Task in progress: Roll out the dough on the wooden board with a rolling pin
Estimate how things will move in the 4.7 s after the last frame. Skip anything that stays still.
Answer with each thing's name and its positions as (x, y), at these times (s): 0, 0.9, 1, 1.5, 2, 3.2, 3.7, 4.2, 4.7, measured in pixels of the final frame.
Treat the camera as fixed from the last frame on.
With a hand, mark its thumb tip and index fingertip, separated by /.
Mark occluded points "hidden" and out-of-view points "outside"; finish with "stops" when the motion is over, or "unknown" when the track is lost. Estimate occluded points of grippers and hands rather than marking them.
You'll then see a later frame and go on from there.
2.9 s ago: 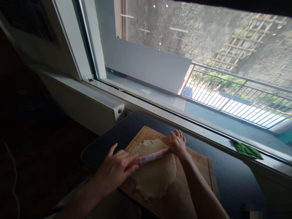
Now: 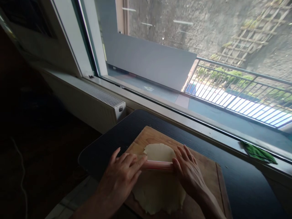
wooden rolling pin with red and white label: (154, 165) (155, 167) (152, 162) (153, 172) (152, 172) (149, 167) (149, 159) (153, 173) (152, 183)
left hand: (138, 167)/(148, 157) (143, 172)/(148, 161) (140, 170)/(145, 159) (130, 181)/(139, 167) (126, 176)/(135, 163) (127, 176)/(133, 161) (130, 170)/(134, 157) (131, 178)/(137, 164) (126, 186)/(136, 170)
right hand: (174, 157)/(172, 148) (171, 144)/(172, 139) (165, 133)/(166, 129) (173, 160)/(173, 149) (175, 162)/(174, 151) (170, 148)/(171, 140) (166, 131)/(167, 129) (178, 178)/(182, 159) (186, 199)/(188, 176)

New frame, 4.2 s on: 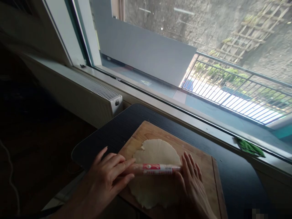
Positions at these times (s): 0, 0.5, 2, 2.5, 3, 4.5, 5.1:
wooden rolling pin with red and white label: (151, 169) (151, 179) (153, 164) (188, 148) (195, 150) (158, 155) (154, 157)
left hand: (130, 175)/(136, 160) (124, 183)/(134, 167) (133, 173)/(140, 160) (170, 150)/(168, 138) (171, 152)/(167, 147) (140, 159)/(148, 148) (137, 163)/(144, 151)
right hand: (177, 173)/(181, 155) (185, 193)/(187, 171) (178, 140)/(178, 134) (195, 164)/(192, 159) (201, 167)/(200, 163) (175, 139)/(173, 135) (173, 133)/(173, 128)

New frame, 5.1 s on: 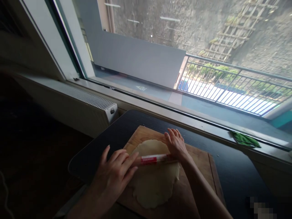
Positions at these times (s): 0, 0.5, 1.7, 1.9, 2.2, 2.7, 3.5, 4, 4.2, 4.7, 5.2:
wooden rolling pin with red and white label: (151, 159) (151, 167) (149, 174) (147, 166) (147, 167) (147, 158) (150, 153) (191, 149) (191, 150) (190, 150) (146, 159)
flat round sheet of pale dough: (154, 173) (154, 173) (154, 173) (154, 173) (154, 173) (154, 173) (154, 173) (153, 171) (153, 169) (155, 168) (154, 171)
left hand: (134, 167)/(140, 155) (129, 175)/(138, 161) (127, 183)/(135, 167) (129, 178)/(134, 163) (125, 180)/(132, 164) (130, 172)/(134, 160) (137, 153)/(141, 150) (161, 152)/(156, 141) (162, 154)/(156, 143) (148, 147)/(144, 146) (130, 169)/(137, 157)
right hand: (168, 134)/(168, 129) (172, 151)/(171, 141) (170, 164)/(170, 150) (166, 143)/(165, 137) (165, 144)/(165, 137) (161, 130)/(161, 130) (164, 143)/(161, 141) (202, 170)/(202, 167) (203, 171)/(202, 168) (203, 172)/(203, 168) (165, 157)/(166, 152)

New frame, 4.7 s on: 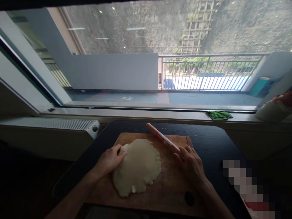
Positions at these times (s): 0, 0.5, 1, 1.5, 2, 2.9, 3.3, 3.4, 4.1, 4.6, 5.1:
wooden rolling pin with red and white label: (166, 140) (124, 162) (125, 162) (128, 157) (127, 153) (130, 168) (127, 160) (128, 166) (128, 170) (124, 159) (153, 151)
left hand: (126, 150)/(124, 151) (111, 175)/(116, 162) (104, 179)/(112, 164) (108, 172)/(114, 159) (110, 166)/(113, 156) (113, 182)/(117, 167) (110, 175)/(112, 163) (110, 180)/(113, 166) (110, 183)/(114, 170) (108, 176)/(110, 164) (139, 151)/(140, 143)
right hand: (178, 155)/(179, 152) (141, 154)/(143, 149) (148, 148)/(147, 141) (142, 135)/(144, 131) (134, 128)/(137, 125) (149, 151)/(148, 143) (139, 137)/(141, 132) (146, 148)/(146, 140) (144, 149)/(144, 141) (131, 132)/(134, 129) (170, 161)/(167, 154)

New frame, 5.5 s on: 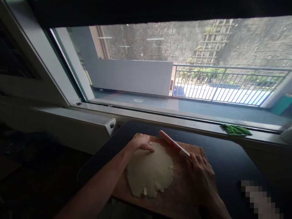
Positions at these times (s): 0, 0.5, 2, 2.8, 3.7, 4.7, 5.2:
wooden rolling pin with red and white label: (177, 147) (176, 147) (167, 153) (160, 164) (149, 159) (149, 171) (149, 164)
flat round sheet of pale dough: (150, 168) (150, 171) (149, 177) stops
left hand: (154, 151)/(149, 146) (143, 149)/(142, 150) (167, 140)/(166, 137) (152, 157)/(154, 147) (140, 153)/(140, 146) (141, 176)/(143, 158) (143, 167)/(144, 153)
right hand: (190, 162)/(189, 155) (190, 162)/(190, 157) (188, 171)/(184, 160) (179, 183)/(176, 169) (155, 153)/(158, 144) (155, 183)/(156, 161) (155, 166)/(155, 153)

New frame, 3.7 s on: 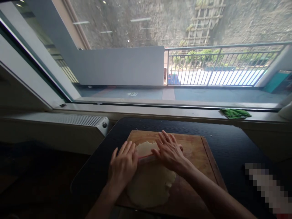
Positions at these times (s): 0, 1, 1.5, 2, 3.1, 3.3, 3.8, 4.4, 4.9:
wooden rolling pin with red and white label: (148, 158) (149, 172) (148, 164) (148, 157) (158, 147) (171, 144) (181, 160) (152, 158) (150, 155)
flat round sheet of pale dough: (150, 175) (150, 175) (150, 175) (150, 175) (148, 176) (151, 173) (163, 165) stops
left hand: (137, 153)/(136, 144) (141, 178)/(141, 158) (142, 168)/(142, 153) (142, 153)/(141, 142) (125, 163)/(124, 164) (135, 160)/(128, 167) (146, 130)/(148, 126) (149, 158)/(151, 152) (148, 157)/(149, 149)
right hand: (153, 151)/(156, 140) (157, 183)/(156, 160) (155, 166)/(154, 151) (152, 147)/(152, 142) (164, 154)/(161, 149) (179, 154)/(176, 151) (192, 166)/(187, 162) (156, 139)/(155, 132) (150, 134)/(150, 128)

